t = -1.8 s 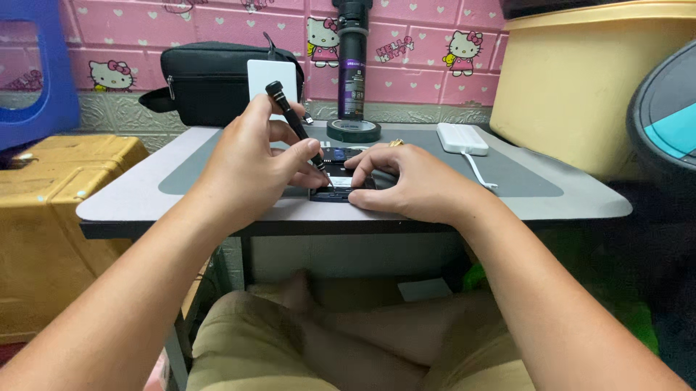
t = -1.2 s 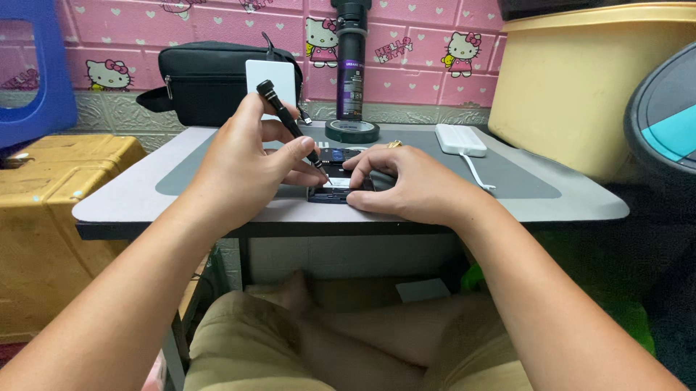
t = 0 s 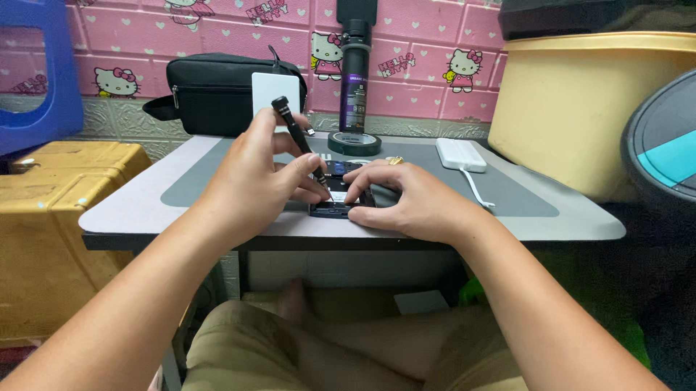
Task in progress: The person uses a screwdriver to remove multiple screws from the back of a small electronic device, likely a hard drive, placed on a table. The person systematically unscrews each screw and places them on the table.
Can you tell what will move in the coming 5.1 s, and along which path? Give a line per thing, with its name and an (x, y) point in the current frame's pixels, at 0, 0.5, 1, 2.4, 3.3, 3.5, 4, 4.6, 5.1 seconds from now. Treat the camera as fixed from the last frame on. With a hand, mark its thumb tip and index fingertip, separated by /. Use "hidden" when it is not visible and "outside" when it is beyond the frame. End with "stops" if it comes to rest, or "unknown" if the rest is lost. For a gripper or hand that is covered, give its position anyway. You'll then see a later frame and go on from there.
black precision screwdriver: (301, 142) (306, 138) (325, 142) (238, 128) (318, 150) (331, 149) (338, 149) (335, 150) (329, 142)
left hand: (317, 158)/(305, 130) (323, 158)/(299, 92) (315, 165)/(333, 83) (252, 142)/(234, 131) (330, 172)/(316, 95) (327, 177)/(339, 95) (341, 164)/(349, 92) (336, 164)/(345, 96) (335, 171)/(334, 84)

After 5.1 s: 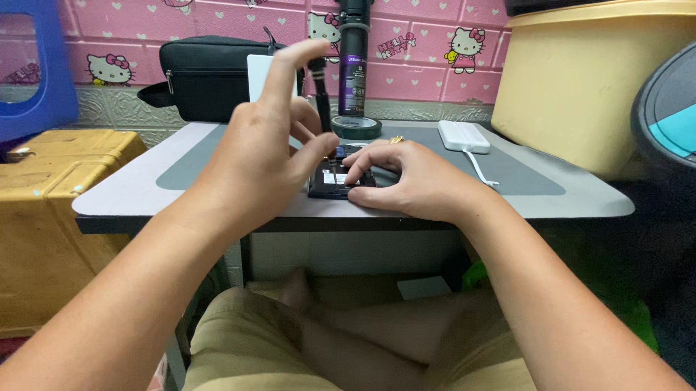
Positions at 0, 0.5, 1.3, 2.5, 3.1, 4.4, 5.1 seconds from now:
black precision screwdriver: (324, 113) (213, 97) (292, 97) (358, 121) (352, 120) (189, 108) (170, 106)
tiny black screw: (336, 182) (244, 161) hidden hidden hidden (243, 170) (243, 170)
left hand: (331, 144)/(327, 48) (226, 107)/(216, 93) (307, 107)/(285, 73) (353, 137)/(376, 58) (354, 139)/(367, 61) (204, 115)/(189, 103) (179, 109)/(160, 105)
right hand: (350, 197)/(348, 191) (353, 196)/(350, 190) (359, 178)/(356, 187) (360, 176)/(363, 191) (357, 177)/(362, 190) (389, 178)/(355, 185) (364, 196)/(348, 186)

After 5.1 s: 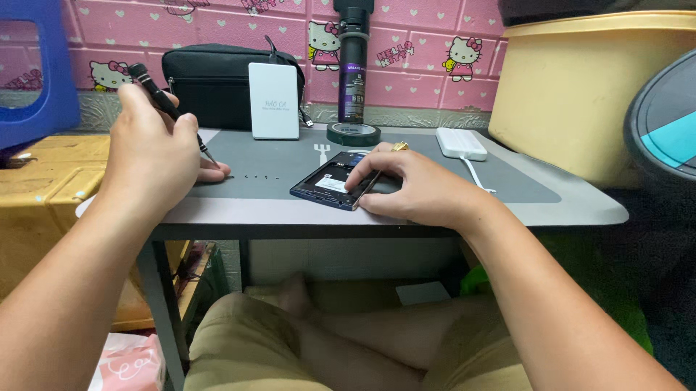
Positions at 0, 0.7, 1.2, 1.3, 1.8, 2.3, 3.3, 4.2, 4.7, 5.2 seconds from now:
black precision screwdriver: (175, 115) (242, 121) (314, 133) (328, 129) (340, 129) (337, 129) (243, 101) (294, 117) (198, 114) (195, 107)
tiny black screw: hidden hidden hidden hidden hidden hidden (280, 161) (244, 167) (227, 170) (229, 174)
left hand: (184, 119)/(166, 115) (256, 119)/(231, 83) (323, 152)/(313, 78) (325, 155)/(338, 72) (337, 137)/(355, 71) (337, 136)/(350, 69) (263, 118)/(238, 66) (308, 135)/(275, 59) (208, 118)/(195, 109) (204, 114)/(193, 98)
right hand: (364, 204)/(349, 194) (349, 202)/(350, 196) (348, 204)/(349, 199) (348, 203)/(347, 198) stops

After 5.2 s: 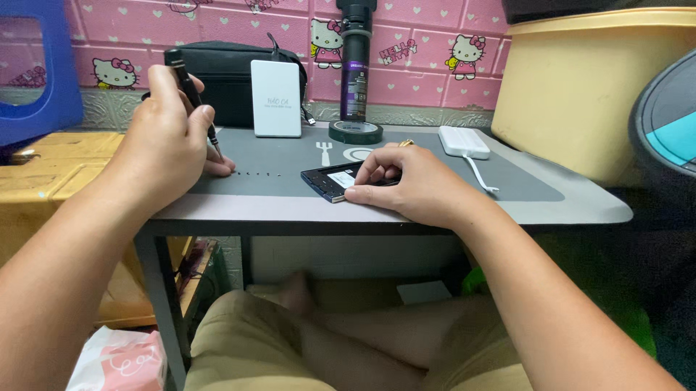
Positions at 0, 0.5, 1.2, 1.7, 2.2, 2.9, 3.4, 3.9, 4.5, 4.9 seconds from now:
black precision screwdriver: (197, 103) (261, 89) (296, 115) (310, 126) (320, 126) (324, 124) (322, 124) (314, 122) (205, 98) (186, 110)
tiny black screw: hidden hidden hidden hidden hidden hidden hidden hidden (241, 155) (224, 166)
left hand: (206, 110)/(195, 94) (276, 96)/(262, 74) (308, 127)/(278, 65) (322, 142)/(304, 79) (318, 142)/(323, 68) (319, 133)/(326, 65) (324, 134)/(323, 63) (325, 143)/(308, 61) (219, 115)/(197, 82) (199, 114)/(181, 101)

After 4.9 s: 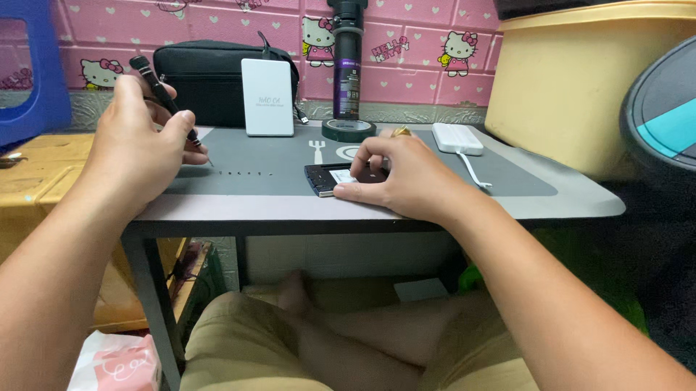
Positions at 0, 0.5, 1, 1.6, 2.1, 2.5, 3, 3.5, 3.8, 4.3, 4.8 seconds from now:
black precision screwdriver: (173, 109) (169, 109) (156, 103) (157, 105) (159, 105) (160, 105) (163, 106) (162, 106) (160, 104) (153, 97) (272, 89)
opened dark smartphone: (352, 177) (358, 175) (374, 181) (375, 182) (346, 186) (348, 187) (359, 192) stops
left hand: (186, 114)/(167, 100) (182, 115)/(162, 108) (170, 103)/(145, 103) (169, 105)/(145, 102) (172, 105)/(147, 104) (171, 106)/(150, 99) (175, 108)/(156, 100) (174, 108)/(156, 99) (172, 105)/(152, 96) (169, 98)/(147, 89) (281, 101)/(256, 38)
right hand: (338, 195)/(354, 183) (355, 187)/(366, 173) (328, 168)/(382, 129) (361, 162)/(362, 157) (348, 157)/(366, 161) (353, 157)/(352, 159) (348, 162)/(340, 159) (345, 162)/(343, 162) stops

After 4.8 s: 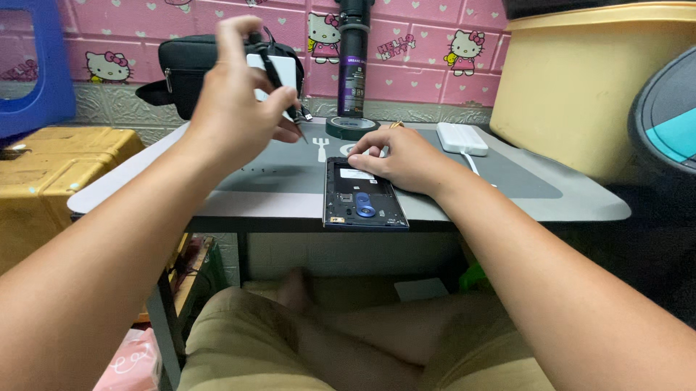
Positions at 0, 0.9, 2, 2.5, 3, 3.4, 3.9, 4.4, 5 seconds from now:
black precision screwdriver: (278, 86) (302, 121) (307, 120) (335, 116) (310, 121) (310, 121) (329, 118) stops
left hand: (287, 97)/(263, 33) (317, 133)/(298, 69) (319, 133)/(305, 71) (340, 139)/(350, 60) (323, 133)/(308, 68) (317, 133)/(306, 67) (322, 138)/(339, 60) (336, 126)/(341, 61) (330, 119)/(337, 54)

